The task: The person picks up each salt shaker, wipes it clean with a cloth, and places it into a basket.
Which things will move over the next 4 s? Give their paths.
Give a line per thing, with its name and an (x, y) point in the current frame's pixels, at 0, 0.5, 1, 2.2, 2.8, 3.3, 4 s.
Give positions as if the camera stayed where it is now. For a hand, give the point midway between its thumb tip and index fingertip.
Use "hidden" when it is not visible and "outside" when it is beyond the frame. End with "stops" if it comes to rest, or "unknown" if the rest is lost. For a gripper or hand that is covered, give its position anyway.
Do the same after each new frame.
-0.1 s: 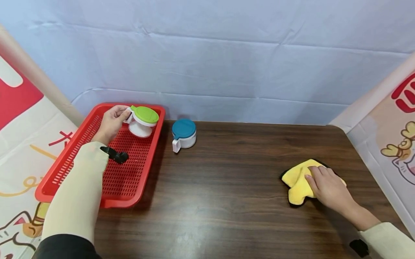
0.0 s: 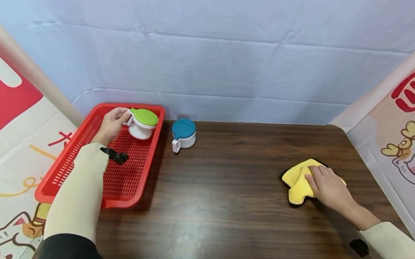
salt shaker with green lid: (143, 123) (140, 126) (135, 130) (142, 130) stops
left hand: (135, 112) (132, 117) (126, 124) (132, 127) (132, 125) (122, 126) (131, 108)

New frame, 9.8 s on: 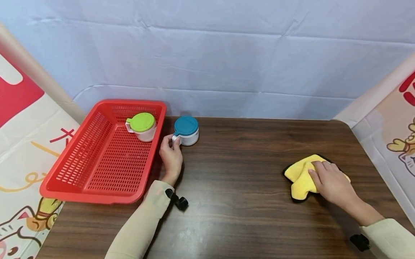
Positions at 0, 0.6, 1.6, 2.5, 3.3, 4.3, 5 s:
salt shaker with blue lid: (187, 131) (186, 134) (189, 136) (201, 135) (210, 134) (225, 129) (234, 128)
yellow cloth with black edge: (308, 176) (308, 176) (308, 176) (308, 176) (312, 178) (298, 174) (269, 169)
left hand: (182, 137) (179, 138) (180, 137) (190, 136) (198, 133) (211, 127) (219, 125)
right hand: (316, 168) (315, 168) (316, 168) (317, 168) (321, 158) (302, 152) (266, 147)

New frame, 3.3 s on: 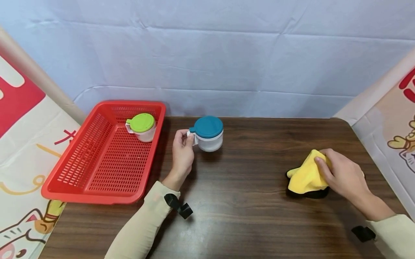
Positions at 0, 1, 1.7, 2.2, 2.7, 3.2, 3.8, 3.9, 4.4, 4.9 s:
salt shaker with blue lid: (208, 133) (222, 128) (231, 127) (240, 123) (244, 118) (245, 116) (245, 117) (245, 117) (244, 118) (243, 123)
yellow cloth with black edge: (312, 176) (297, 173) (268, 168) (254, 161) (248, 153) (246, 150) (247, 150) (247, 150) (251, 152) (258, 152)
left hand: (197, 133) (210, 127) (218, 124) (227, 122) stops
right hand: (321, 157) (302, 151) (265, 146) (247, 139) (237, 131) (239, 128) (240, 129) (241, 130) (243, 131) (246, 133)

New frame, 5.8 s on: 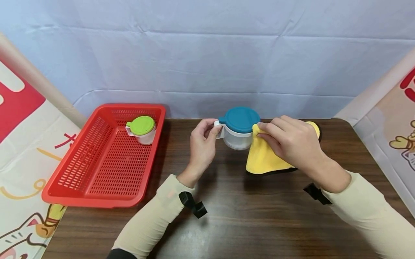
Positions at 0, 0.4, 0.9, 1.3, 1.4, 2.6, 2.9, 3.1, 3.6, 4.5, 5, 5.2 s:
salt shaker with blue lid: (240, 127) (240, 127) (239, 127) (240, 126) (240, 127) (240, 127) (241, 127) (241, 127) (243, 121) (245, 118) stops
yellow cloth with black edge: (274, 151) (275, 147) (275, 140) (277, 138) (276, 138) (287, 139) (284, 146) (277, 152) (250, 157) (241, 154) stops
right hand: (263, 129) (265, 125) (267, 119) (268, 116) (268, 115) (279, 114) (277, 121) (268, 128) (238, 136) (232, 132) (236, 132) (237, 131)

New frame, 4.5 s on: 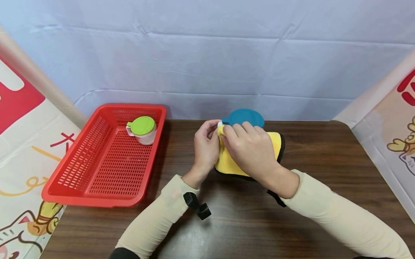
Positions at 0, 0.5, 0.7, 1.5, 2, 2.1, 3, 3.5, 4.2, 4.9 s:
salt shaker with blue lid: (245, 119) (245, 119) (246, 119) (245, 121) (245, 121) (245, 121) (240, 126) (238, 127) stops
yellow cloth with black edge: (241, 155) (242, 155) (243, 155) (246, 157) (247, 157) (248, 158) (259, 160) (266, 158) (270, 154) (272, 146)
right hand: (233, 132) (236, 132) (237, 131) (238, 134) (240, 134) (240, 135) (250, 135) (260, 133) (266, 127) (266, 120)

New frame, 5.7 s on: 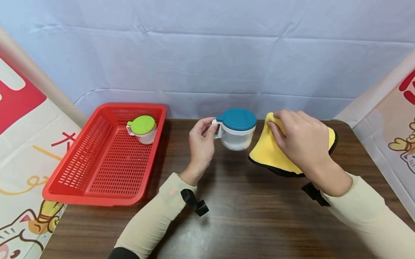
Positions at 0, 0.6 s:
yellow cloth with black edge: (281, 148) (266, 158)
right hand: (277, 119) (260, 130)

